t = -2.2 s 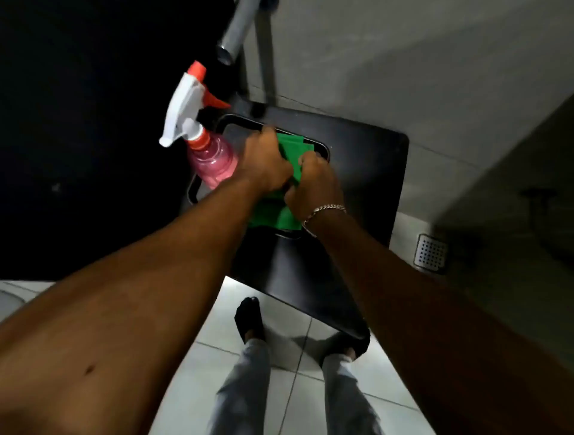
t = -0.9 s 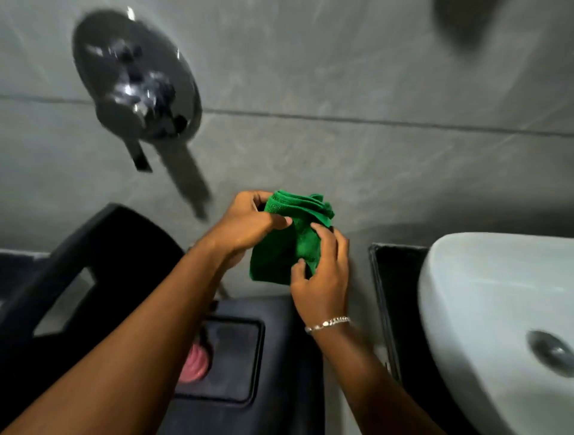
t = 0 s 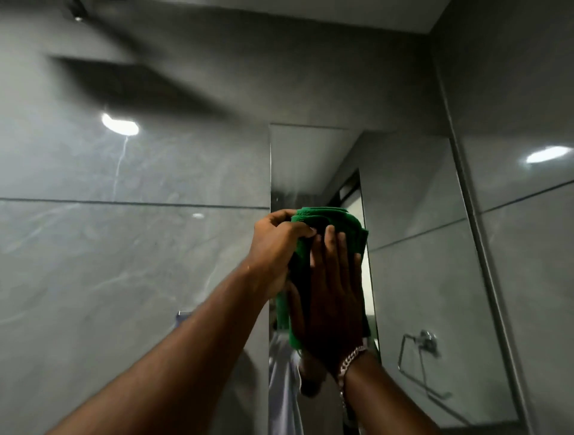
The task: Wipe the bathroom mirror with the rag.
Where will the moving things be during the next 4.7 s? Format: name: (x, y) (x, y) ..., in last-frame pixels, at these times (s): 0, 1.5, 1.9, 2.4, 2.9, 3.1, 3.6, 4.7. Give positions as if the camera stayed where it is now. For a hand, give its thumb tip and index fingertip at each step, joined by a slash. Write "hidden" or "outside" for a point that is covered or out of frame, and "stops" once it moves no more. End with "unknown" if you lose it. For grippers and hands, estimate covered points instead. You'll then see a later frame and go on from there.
green rag: (323, 265) (298, 157) (299, 159) (295, 175) (293, 190) (296, 210) (301, 238) (316, 296)
left hand: (309, 237)/(311, 221) (257, 180)/(248, 149) (255, 184)/(248, 153) (254, 190)/(247, 157) (252, 200)/(243, 164) (252, 209)/(240, 173) (257, 241)/(246, 201) (236, 312)/(215, 266)
right hand: (291, 279)/(318, 237) (287, 163)/(286, 135) (286, 162)/(284, 135) (279, 181)/(275, 152) (280, 204)/(273, 174) (286, 218)/(280, 187) (288, 252)/(282, 217) (285, 313)/(297, 274)

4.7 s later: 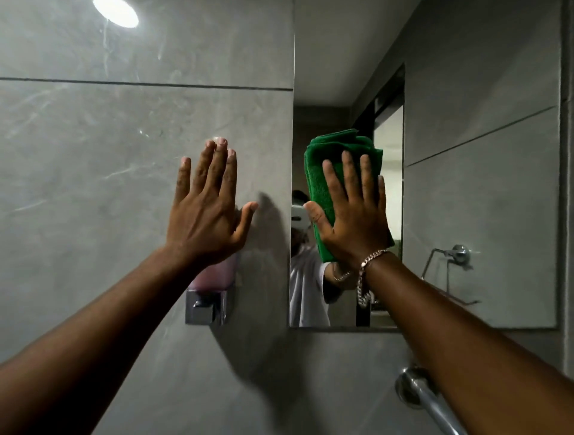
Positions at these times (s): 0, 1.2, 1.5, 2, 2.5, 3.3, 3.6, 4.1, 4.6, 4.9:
green rag: (345, 193) (320, 303) (342, 286) (447, 262) (538, 248) (526, 188) (527, 202) (523, 157) (530, 135) (533, 71)
left hand: (254, 203)/(228, 152) (343, 330)/(323, 282) (370, 312)/(353, 263) (492, 295)/(470, 241) outside/(573, 213) (571, 211)/(559, 152) (570, 213)/(564, 152) (568, 181)/(563, 117) outside/(573, 91) outside
right hand: (309, 210)/(325, 168) (383, 289)/(375, 255) (476, 273)/(481, 233) outside outside outside outside outside outside outside

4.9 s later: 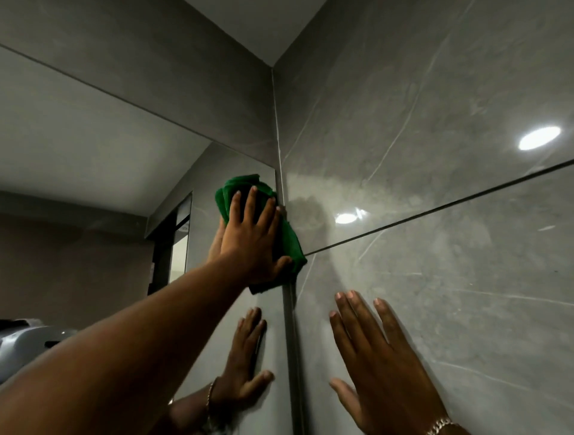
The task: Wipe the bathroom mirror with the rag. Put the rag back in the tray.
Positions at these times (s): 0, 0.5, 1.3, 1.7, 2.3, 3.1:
green rag: (258, 233) (247, 181) (221, 220) (184, 235) hidden hidden
left hand: (295, 255)/(281, 201) (283, 199)/(265, 154) (210, 200)/(216, 187) (156, 205)/(161, 173) unknown
right hand: (338, 403)/(347, 328) (333, 386)/(343, 316) (230, 244)/(256, 249) (180, 265)/(194, 255) unknown

